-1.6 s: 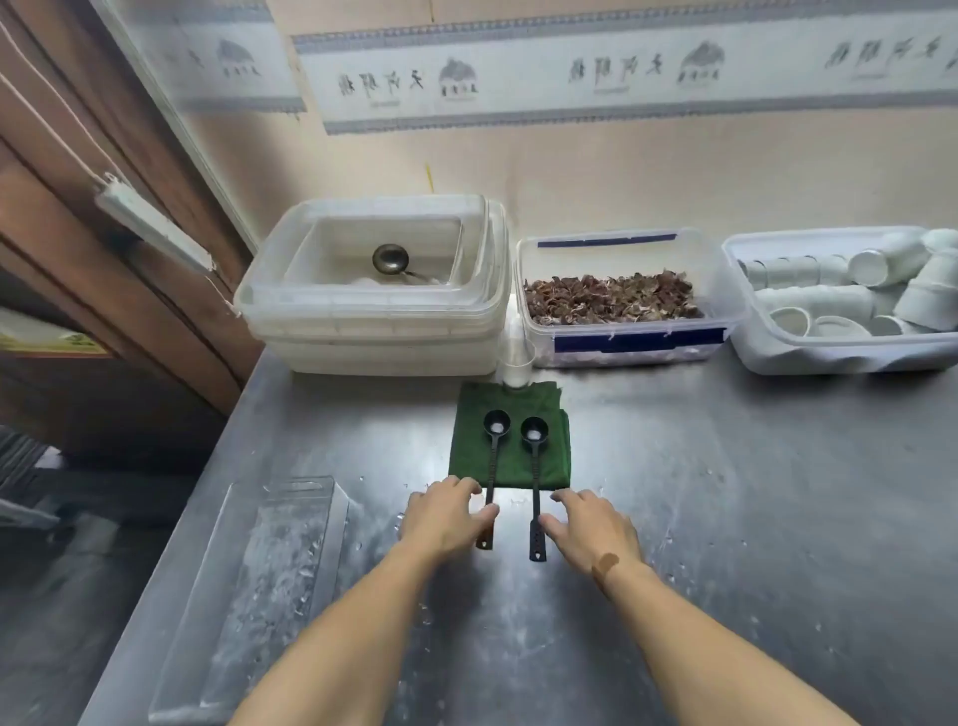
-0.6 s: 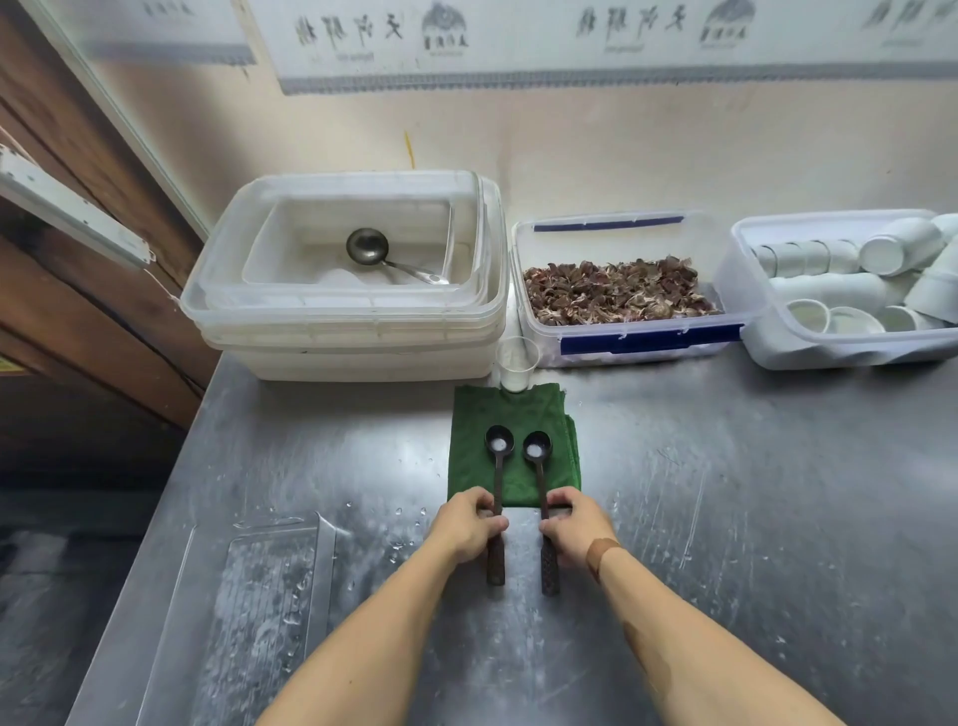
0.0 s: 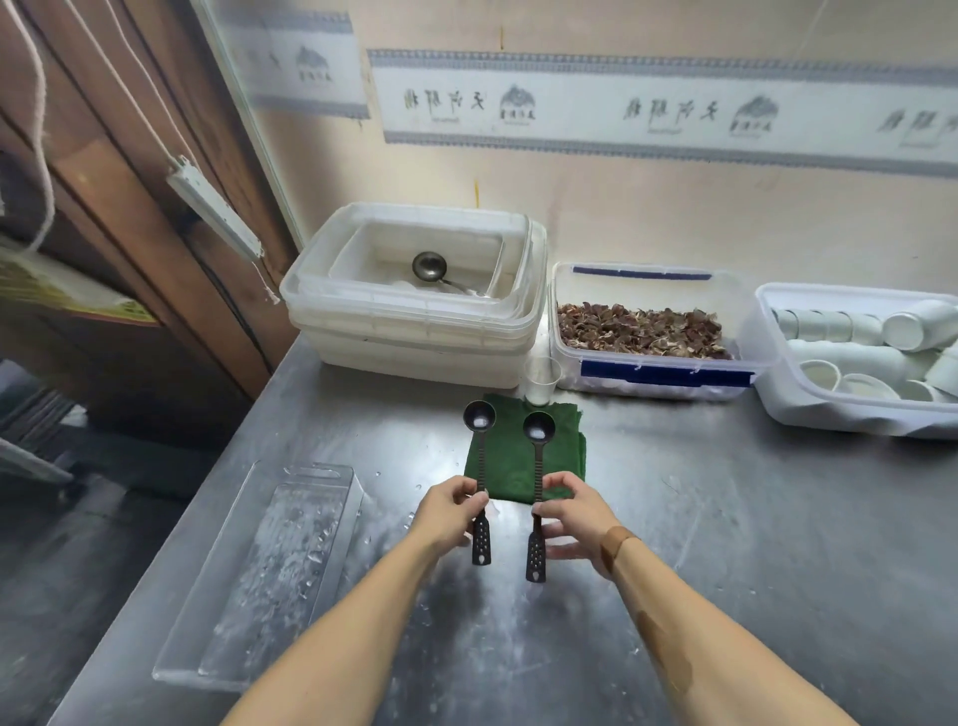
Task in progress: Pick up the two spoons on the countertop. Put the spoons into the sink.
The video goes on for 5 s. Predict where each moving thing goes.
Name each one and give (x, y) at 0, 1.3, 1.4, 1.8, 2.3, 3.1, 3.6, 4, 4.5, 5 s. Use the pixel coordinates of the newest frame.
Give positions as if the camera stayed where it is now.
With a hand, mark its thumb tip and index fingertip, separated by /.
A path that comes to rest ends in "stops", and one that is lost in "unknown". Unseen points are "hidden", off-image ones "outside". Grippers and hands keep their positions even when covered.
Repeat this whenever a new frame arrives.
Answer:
dark long-handled spoon: (481, 482) outside outside hidden hidden hidden hidden hidden hidden hidden
dark long-handled spoon: (537, 495) outside outside hidden hidden hidden hidden hidden hidden hidden
left hand: (483, 494)/(484, 498) outside outside unknown
right hand: (538, 512)/(537, 491) outside outside unknown

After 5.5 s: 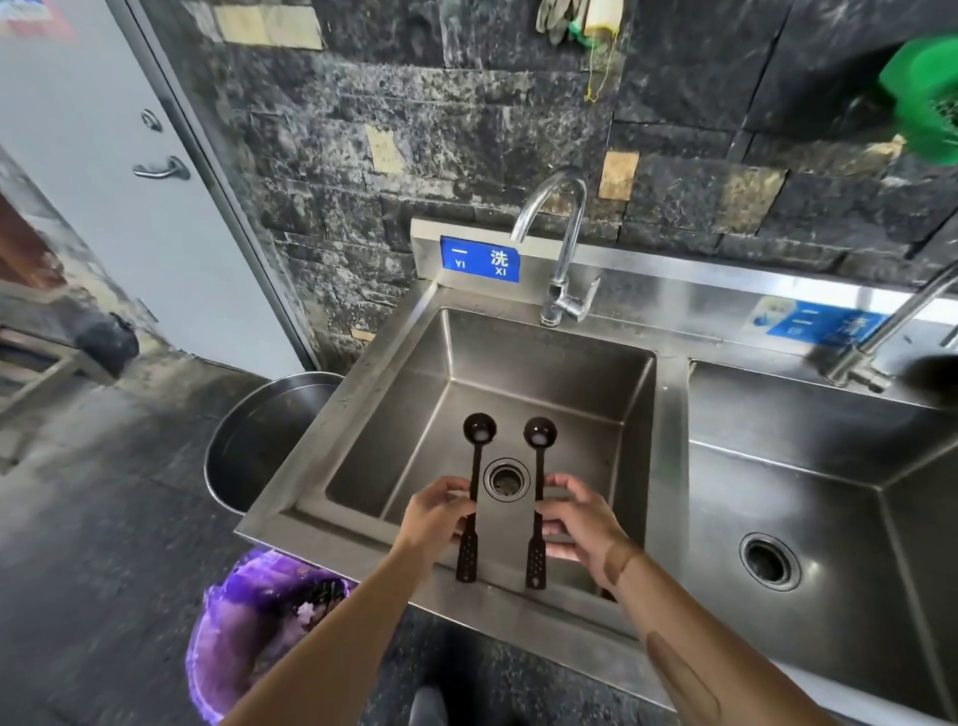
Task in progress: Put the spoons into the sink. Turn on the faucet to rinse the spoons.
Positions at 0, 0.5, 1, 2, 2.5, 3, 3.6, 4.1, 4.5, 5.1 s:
dark long-handled spoon: (473, 495) (471, 448) (466, 475) (464, 537) stops
dark long-handled spoon: (539, 500) (526, 458) (524, 487) (512, 551) stops
left hand: (471, 508)/(476, 494) (466, 451)/(469, 438) (461, 472)/(463, 464) (459, 531)/(458, 526) (464, 475)/(454, 485) (443, 324)/(445, 315) (427, 320)/(429, 307) stops
right hand: (537, 507)/(534, 484) (521, 458)/(521, 439) (520, 483)/(523, 473) (511, 551)/(516, 544) (517, 501)/(517, 505) (541, 341)/(557, 344) (582, 282)/(594, 297) (594, 293)/(594, 302) (597, 297)/(593, 310) (586, 293)/(583, 305)

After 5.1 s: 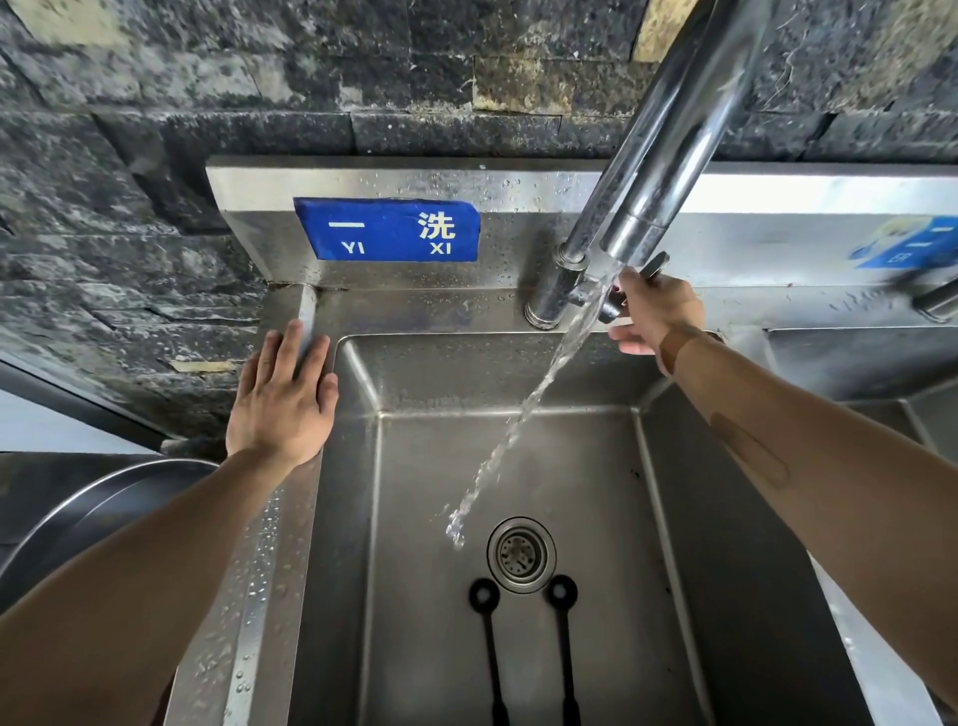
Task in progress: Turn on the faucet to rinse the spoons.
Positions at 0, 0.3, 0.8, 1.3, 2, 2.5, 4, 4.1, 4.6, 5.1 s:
dark long-handled spoon: (493, 659) (493, 659) (493, 659) (492, 661) (489, 631) (466, 621) (416, 610) (417, 608) (418, 591) (433, 573)
left hand: (328, 377)/(317, 342) (339, 389)/(326, 359) (439, 627)/(437, 628) (497, 663)/(486, 657) (477, 671)/(490, 642) (466, 680)/(470, 639) (399, 678)/(410, 661) (399, 677)/(411, 659) (384, 664)/(391, 639) (397, 650)/(403, 662)
right hand: (625, 268)/(623, 293) (601, 384)/(594, 397) (531, 598)/(529, 582) (490, 649)/(491, 634) (503, 612)/(503, 582) (483, 587)/(476, 529) (462, 555)/(434, 519) (464, 547)/(436, 518) (481, 555)/(462, 512) (452, 506)/(460, 477)

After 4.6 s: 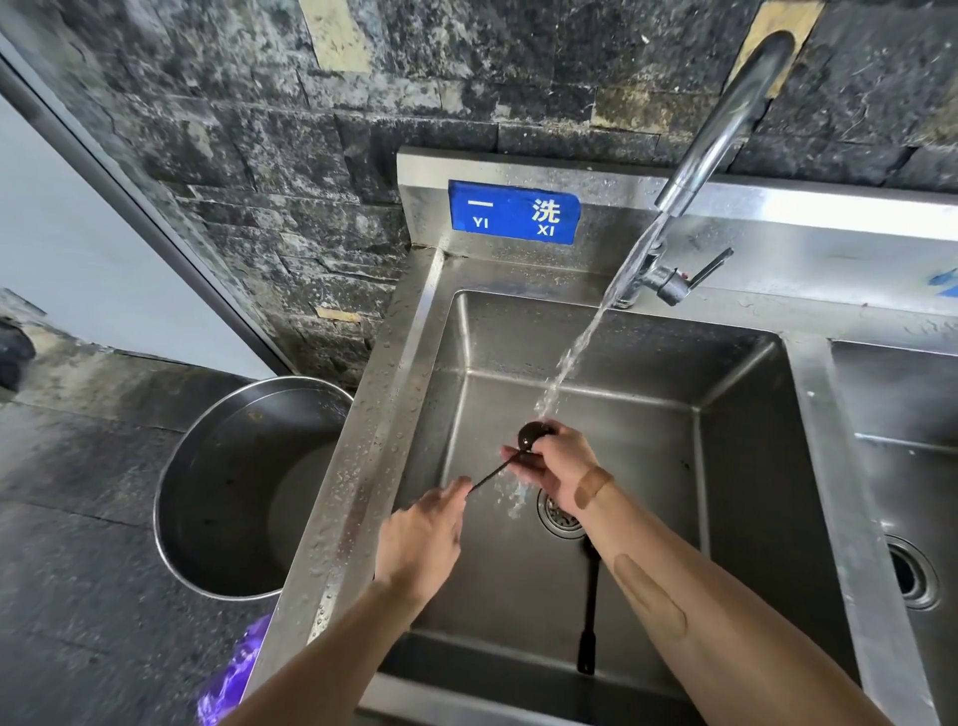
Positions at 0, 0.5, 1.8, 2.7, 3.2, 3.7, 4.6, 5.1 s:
dark long-handled spoon: (485, 481) (498, 467) (482, 475) (540, 404) (606, 348) (522, 424) (541, 408) (635, 346)
left hand: (458, 505)/(466, 489) (469, 498)/(471, 509) (448, 519)/(456, 500) (496, 458)/(503, 447) (545, 398)/(557, 386) (465, 477)/(474, 467) (496, 455)/(489, 440) (565, 380)/(561, 362)
right hand: (538, 458)/(528, 427) (523, 413)/(532, 397) (528, 429)/(521, 407) (613, 346)/(593, 325) (700, 291)/(682, 269) (591, 373)/(577, 354) (614, 337)/(599, 329) (742, 298)/(719, 288)

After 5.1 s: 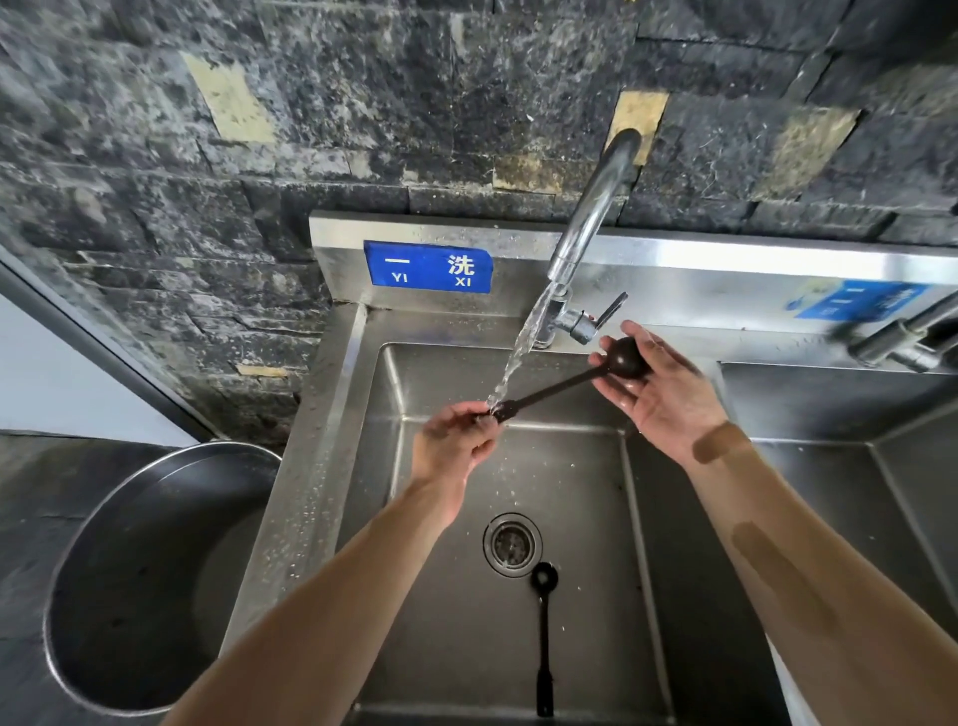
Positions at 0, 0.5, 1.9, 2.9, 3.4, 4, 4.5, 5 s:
dark long-handled spoon: (551, 391) (448, 493) (463, 650) (470, 637) stops
dark long-handled spoon: (545, 639) (545, 639) (545, 639) (541, 638) (555, 596) (485, 538) (422, 575) (421, 550)
left hand: (490, 430)/(484, 413) (414, 543)/(402, 525) (437, 667)/(427, 668) (553, 658)/(548, 640) (551, 628)/(553, 618) (471, 593)/(469, 584) (407, 616)/(408, 604) (388, 608)/(398, 616)
right hand: (635, 343)/(616, 334) (515, 450)/(504, 429) (527, 621)/(517, 603) (542, 615)/(550, 574) (562, 573)/(573, 532) (505, 492)/(510, 465) (455, 517)/(454, 485) (460, 492)/(447, 462)

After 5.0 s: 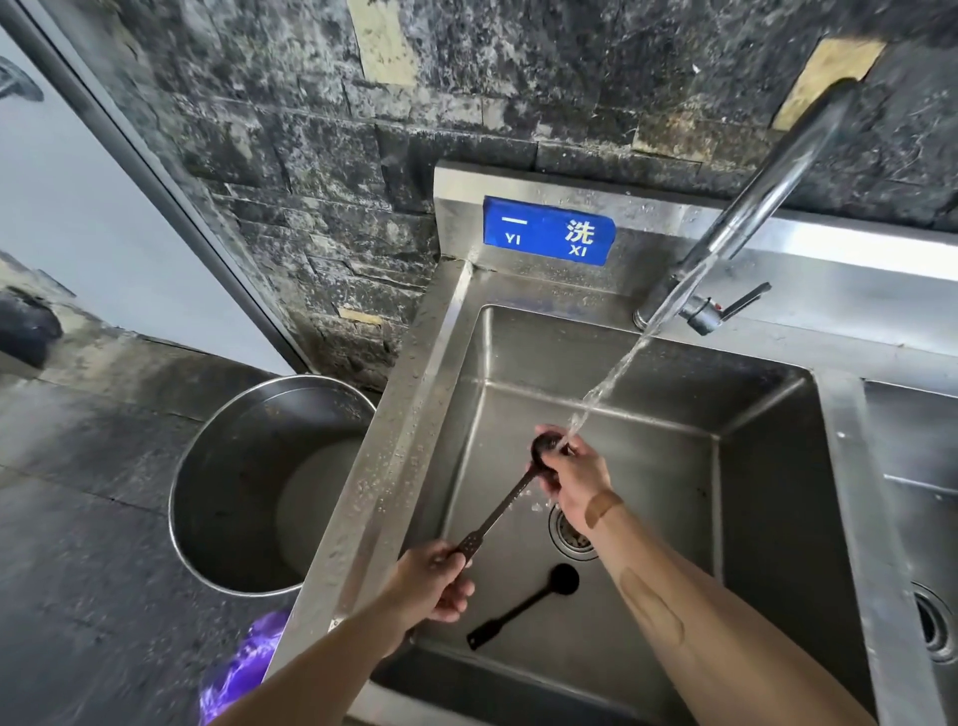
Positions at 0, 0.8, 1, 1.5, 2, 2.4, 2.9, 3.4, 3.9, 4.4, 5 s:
dark long-handled spoon: (498, 512) (508, 495) (509, 491) (504, 500) (567, 437) (654, 396) (575, 413) (516, 469) (515, 487) (524, 493) (540, 481)
left hand: (461, 559)/(469, 569) (472, 527)/(476, 536) (471, 531)/(477, 532) (467, 550)/(461, 534) (514, 474)/(516, 462) (580, 423)/(585, 414) (509, 432)/(516, 428) (456, 503)/(472, 519) (466, 540)/(468, 519) (480, 550)/(479, 533) (513, 532)/(512, 520)
right hand: (544, 464)/(536, 432) (560, 435)/(555, 411) (565, 433)/(556, 414) (564, 432)/(546, 423) (645, 382)/(626, 365) (758, 350)/(738, 335) (667, 365)/(649, 349) (585, 405)/(572, 392) (570, 442)/(563, 408) (571, 443)/(566, 410) (559, 434)/(566, 400)

